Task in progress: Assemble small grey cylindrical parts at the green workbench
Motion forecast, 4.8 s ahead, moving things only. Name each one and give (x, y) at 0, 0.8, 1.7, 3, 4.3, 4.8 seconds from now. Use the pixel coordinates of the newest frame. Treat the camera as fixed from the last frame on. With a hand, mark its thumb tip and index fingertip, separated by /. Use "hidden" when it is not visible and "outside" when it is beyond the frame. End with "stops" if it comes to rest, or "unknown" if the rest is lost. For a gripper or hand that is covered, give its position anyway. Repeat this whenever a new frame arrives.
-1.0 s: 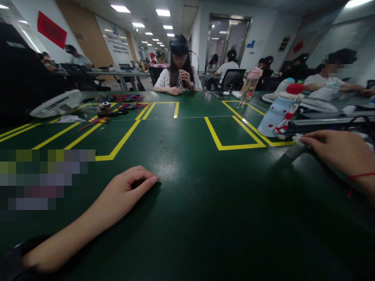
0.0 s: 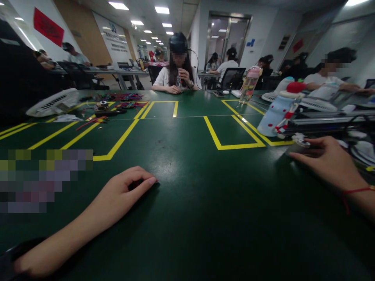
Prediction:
grey cylindrical motor: (296, 148) (203, 193) (233, 167) (300, 152) (300, 152) (297, 147)
tiny dark metal ring: hidden (204, 186) (198, 199) hidden hidden hidden
left hand: (157, 181)/(157, 184) (170, 182)/(173, 177) (185, 190)/(187, 182) (150, 175)/(150, 176) stops
right hand: (290, 156)/(308, 144) (207, 209)/(205, 178) (233, 174)/(232, 155) (309, 143)/(312, 143) (310, 143)/(313, 141) (291, 150)/(304, 143)

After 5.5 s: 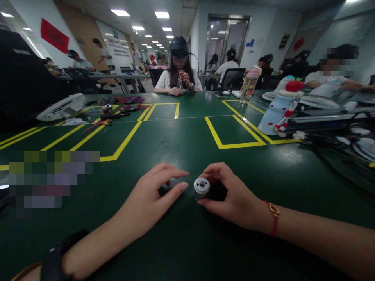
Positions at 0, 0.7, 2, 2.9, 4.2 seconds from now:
grey cylindrical motor: (202, 190) (206, 189) (299, 149) (299, 149) (234, 165)
left hand: (185, 182)/(188, 175) (196, 188)/(198, 188) (152, 173)/(151, 175) (148, 170)/(149, 172) (149, 171)/(150, 176)
right hand: (202, 206)/(203, 175) (206, 201)/(200, 179) (204, 184)/(202, 183) (311, 138)/(313, 140) (240, 171)/(238, 154)

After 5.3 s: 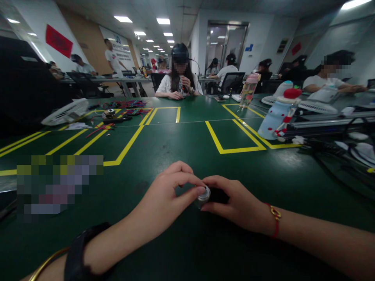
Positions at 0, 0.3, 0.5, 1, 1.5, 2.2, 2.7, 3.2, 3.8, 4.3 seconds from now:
grey cylindrical motor: (203, 196) (206, 194) (207, 194) (293, 152) (291, 153) (291, 153) (291, 153) (291, 153) (292, 152) (224, 177)
left hand: (200, 186)/(204, 190) (195, 194)/(198, 196) (197, 204)/(200, 204) (157, 180)/(158, 183) stops
right hand: (203, 211)/(197, 190) (209, 207)/(203, 187) (208, 210)/(201, 184) (280, 155)/(290, 144) (205, 210)/(199, 188) (214, 186)/(211, 185) (299, 144)/(300, 145) (298, 143)/(304, 145) (293, 152)/(302, 146) (230, 182)/(231, 168)

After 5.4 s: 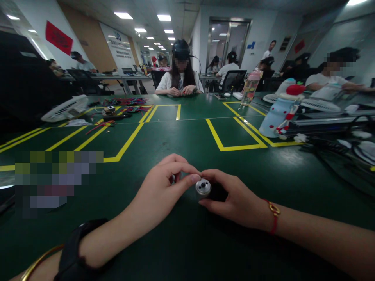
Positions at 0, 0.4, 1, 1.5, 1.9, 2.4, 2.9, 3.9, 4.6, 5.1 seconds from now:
grey cylindrical motor: (203, 190) (213, 188) (300, 149) (299, 150) (299, 150) (299, 150) (299, 150) (200, 190) (209, 188) (218, 179)
tiny dark metal ring: (200, 176) (203, 198) (201, 200) hidden hidden hidden hidden hidden (197, 184) (198, 196)
left hand: (197, 176)/(200, 179) (201, 198)/(204, 199) (141, 163)/(143, 162) (143, 167)/(145, 164) (145, 166)/(146, 165) (144, 167)/(146, 167) (144, 168)/(146, 166) (151, 170)/(153, 169) (197, 186)/(197, 184) (192, 188)/(192, 181)
right hand: (205, 206)/(198, 180) (211, 197)/(207, 179) (291, 147)/(302, 138) (217, 180)/(215, 179) (306, 140)/(308, 142) (305, 142)/(308, 143) unknown

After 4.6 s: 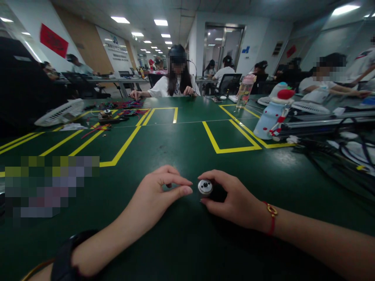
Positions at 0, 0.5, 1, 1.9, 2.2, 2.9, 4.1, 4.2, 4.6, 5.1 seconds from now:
grey cylindrical motor: (204, 190) (213, 181) (284, 149) (284, 149) (284, 149) (284, 149) (194, 195) (194, 194) (195, 196) (212, 181)
tiny dark metal ring: (193, 187) (194, 198) (194, 198) hidden hidden hidden hidden (195, 189) (195, 185) (194, 194)
left hand: (192, 188)/(193, 187) (188, 190)/(188, 183) (145, 174)/(148, 177) (146, 174)/(148, 179) (146, 175)/(147, 179) (146, 175)/(148, 180) (154, 178)/(155, 181) (163, 182)/(166, 180) (191, 183)/(194, 186) (189, 199)/(192, 193)
right hand: (203, 202)/(198, 181) (212, 190)/(209, 169) (273, 149)/(284, 138) (286, 136)/(283, 132) (290, 139)/(288, 137) (287, 139)/(294, 140) (194, 214)/(193, 185) (194, 215)/(194, 180) (196, 212)/(193, 183) (212, 189)/(210, 169)

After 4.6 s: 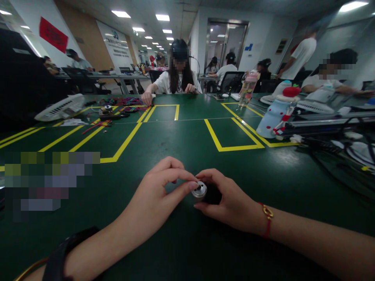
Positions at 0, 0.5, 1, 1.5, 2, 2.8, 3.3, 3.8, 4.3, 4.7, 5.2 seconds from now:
grey cylindrical motor: (199, 194) (217, 179) (290, 150) (288, 151) (288, 151) (288, 151) (283, 151) (198, 194) (200, 192) (202, 192) (266, 144)
tiny dark metal ring: (199, 183) (197, 192) (195, 200) hidden hidden hidden hidden hidden (198, 178) (196, 197) (195, 200)
left hand: (195, 181)/(198, 184) (192, 197)/(195, 191) (149, 173)/(149, 175) (148, 175)/(149, 177) (149, 175)/(150, 178) (150, 177)/(150, 179) (151, 175)/(152, 180) (157, 178)/(158, 178) (197, 182)/(200, 182) (193, 199)/(196, 196) (177, 187)/(179, 180)
right hand: (199, 210)/(196, 181) (216, 188)/(214, 167) (279, 152)/(290, 138) (208, 182)/(206, 182) (294, 141)/(296, 143) unknown

